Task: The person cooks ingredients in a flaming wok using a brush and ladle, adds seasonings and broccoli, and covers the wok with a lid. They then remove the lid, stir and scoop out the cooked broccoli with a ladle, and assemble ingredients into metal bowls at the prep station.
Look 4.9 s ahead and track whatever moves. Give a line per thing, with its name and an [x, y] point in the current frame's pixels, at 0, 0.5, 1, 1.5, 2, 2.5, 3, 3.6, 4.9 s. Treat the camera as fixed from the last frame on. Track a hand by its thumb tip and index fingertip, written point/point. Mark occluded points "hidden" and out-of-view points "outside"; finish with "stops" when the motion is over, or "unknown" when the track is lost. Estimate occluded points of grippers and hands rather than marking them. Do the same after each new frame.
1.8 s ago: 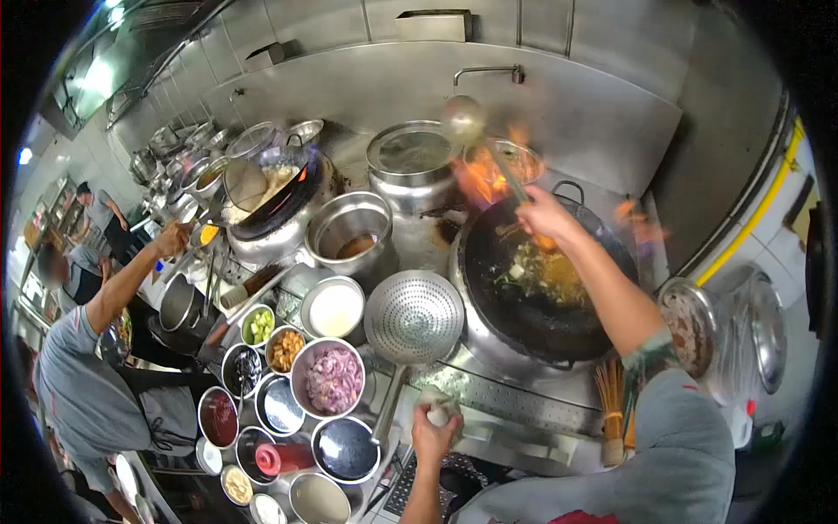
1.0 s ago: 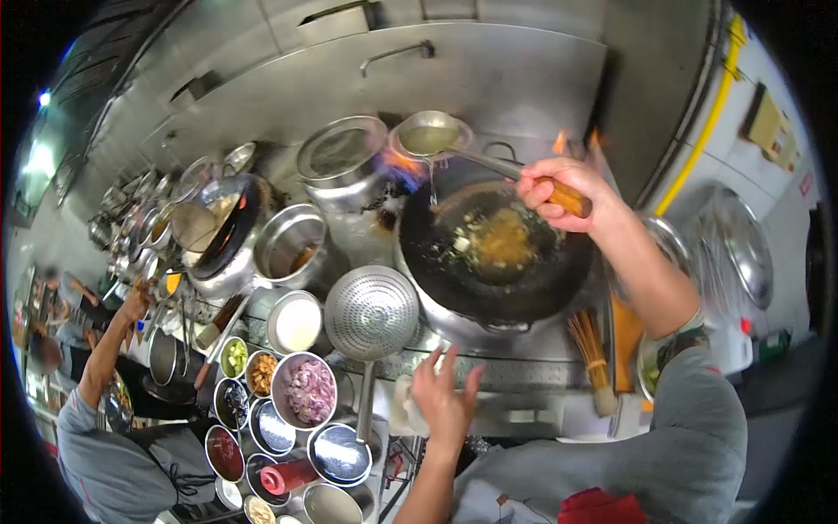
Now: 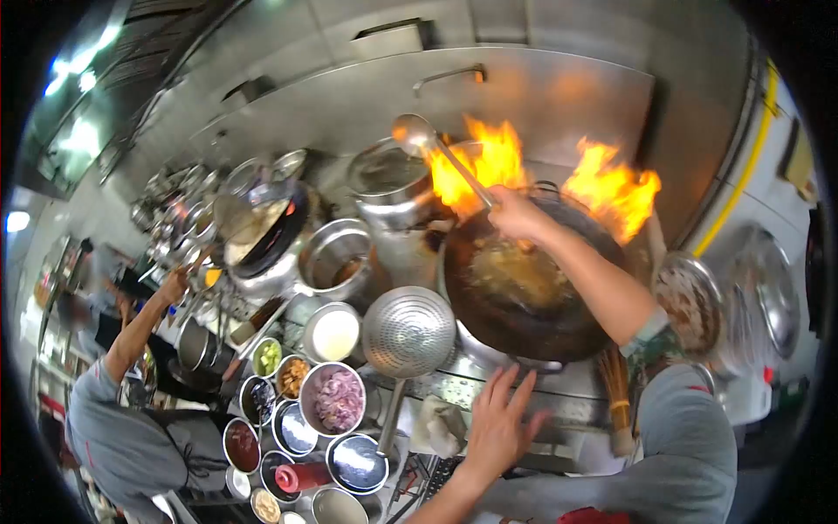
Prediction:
long steel ladle with wooden handle: [458, 165] [426, 173] [556, 239] [510, 304] [508, 322] [489, 277] [625, 312] [672, 297] [694, 288]
crumpled off-white cloth: [439, 423] [439, 423] [439, 423] [439, 423] [439, 423] [439, 423] [439, 423] [439, 423] [467, 411]
bamboo wok brush: [617, 400] [617, 400] [616, 376] [613, 343] [605, 295] [625, 286] [728, 241] [559, 285] [606, 279]
left hand: [542, 407]/[530, 375] [435, 471]/[412, 454] [520, 330]/[547, 334] [499, 346]/[502, 339] [484, 342]/[457, 335] [449, 301]/[434, 287] [603, 399]/[591, 392] [669, 401]/[664, 388] [459, 401]/[476, 395]
right hand: [492, 215]/[487, 195] [454, 166]/[462, 168] [615, 261]/[604, 246] [619, 403]/[625, 388] [620, 327]/[619, 295] [648, 301]/[648, 288] [729, 271]/[727, 257] [579, 293]/[583, 286] [629, 295]/[624, 286]

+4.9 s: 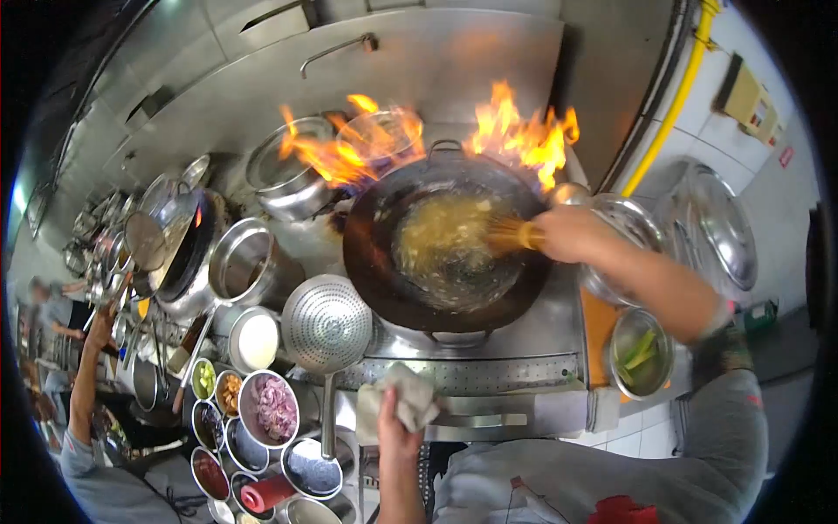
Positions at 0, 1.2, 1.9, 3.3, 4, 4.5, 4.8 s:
long steel ladle with wooden handle: [615, 228] [615, 228] [615, 228] hidden [296, 168] [378, 152] [420, 217]
large black wok: [448, 242] [391, 232] [273, 139] hidden [444, 245] stops
crumpled off-white cloth: [399, 397] [371, 339] [261, 189] hidden [381, 406] stops
bamboo wok brush: [517, 234] [606, 248] [567, 360] hidden hidden hidden hidden
left hand: [385, 389]/[404, 378] [361, 320]/[385, 320] [264, 175]/[266, 176] unknown
right hand: [550, 247]/[543, 239] [663, 303]/[659, 267] [575, 399]/[591, 381] unknown

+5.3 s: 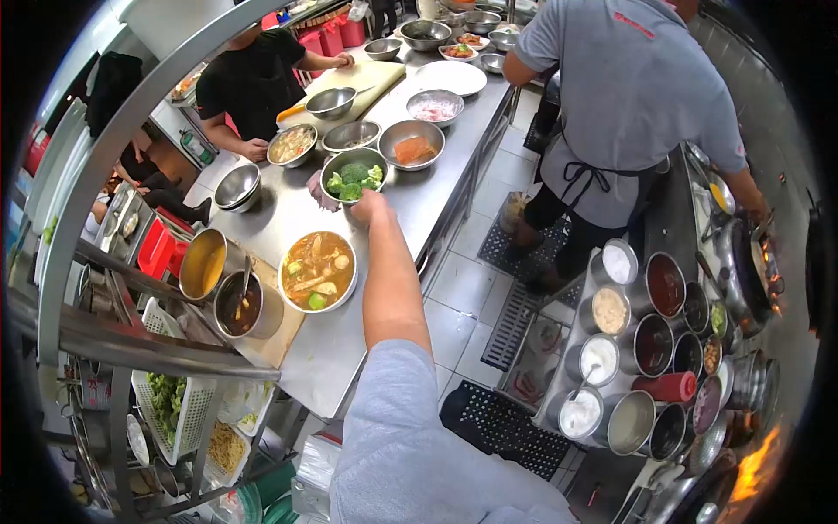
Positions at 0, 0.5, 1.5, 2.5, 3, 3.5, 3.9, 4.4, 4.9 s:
small steel mixing bowl: [355, 176] [452, 180] hidden hidden hidden hidden hidden hidden hidden
broccoli florets: [354, 179] [431, 183] [694, 515] stops
left hand: [363, 189]/[367, 195] [442, 225]/[439, 229] [747, 480]/[753, 472] unknown
right hand: [692, 520]/[697, 517] outside unknown

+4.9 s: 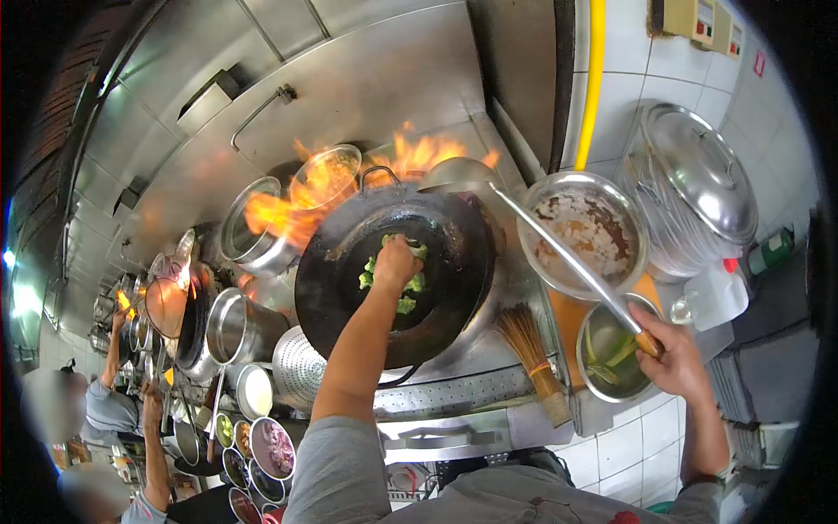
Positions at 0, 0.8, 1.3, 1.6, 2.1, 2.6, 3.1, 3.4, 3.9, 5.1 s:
long steel ladle with wooden handle: [543, 236] [476, 294] [575, 226] [601, 234] hidden hidden hidden hidden hidden hidden
left hand: [416, 262]/[402, 243] [372, 319]/[357, 305] [414, 388]/[403, 392] [422, 385]/[408, 379] outside outside outside outside outside unknown
right hand: [645, 356]/[636, 307] [576, 389]/[554, 343] [648, 321]/[633, 280] [652, 296]/[643, 270] [367, 482]/[336, 460] outside unknown

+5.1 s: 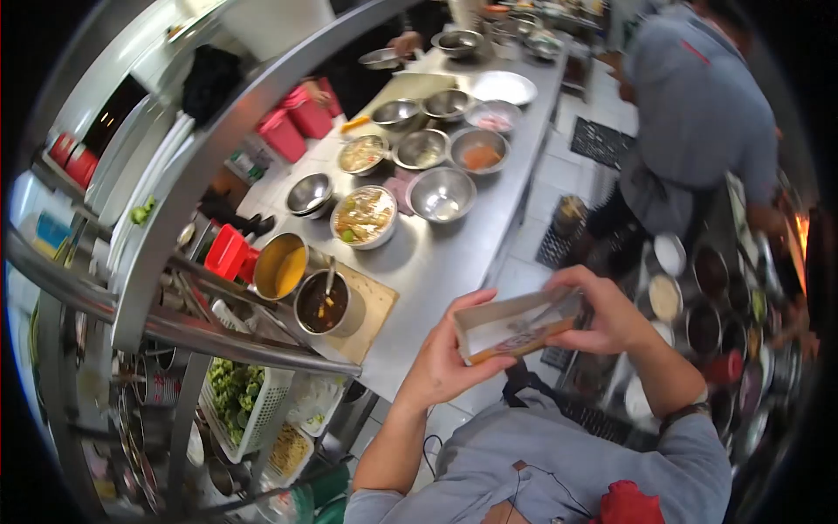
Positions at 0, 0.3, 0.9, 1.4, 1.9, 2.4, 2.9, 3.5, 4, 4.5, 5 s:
orange baking soda box: [517, 326] [540, 426] [672, 510] hidden hidden hidden hidden hidden outside outside outside
small metal spoon: [534, 322] [561, 430] [675, 511] hidden hidden hidden hidden hidden hidden hidden hidden
left hand: [509, 367]/[488, 294] [527, 446]/[539, 407] [649, 515]/[682, 501] outside/[722, 515] unknown
right hand: [558, 343]/[550, 280] [593, 441]/[596, 429] [676, 523]/[675, 522] unknown

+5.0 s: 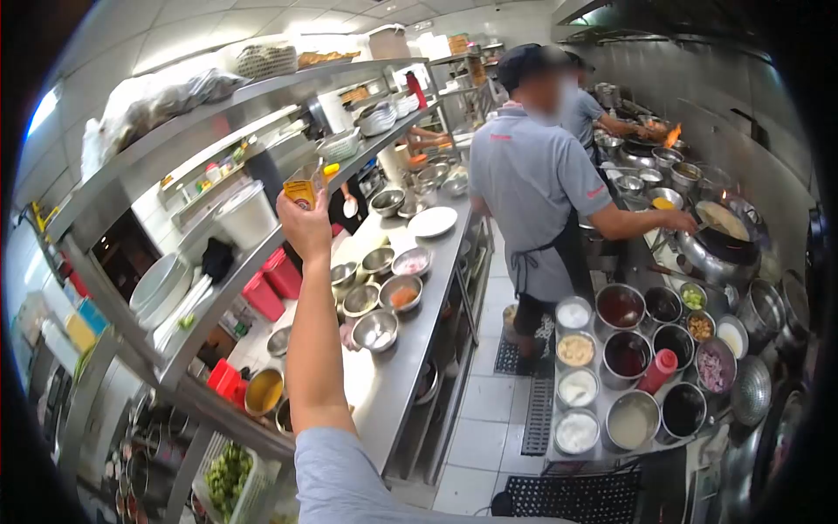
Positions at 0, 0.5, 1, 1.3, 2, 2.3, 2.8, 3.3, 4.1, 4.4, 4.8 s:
crumpled off-white cloth: [714, 445] [714, 445] [714, 445] [714, 445] [723, 459] hidden [703, 491] [697, 512] [722, 452] [717, 454] [718, 464]

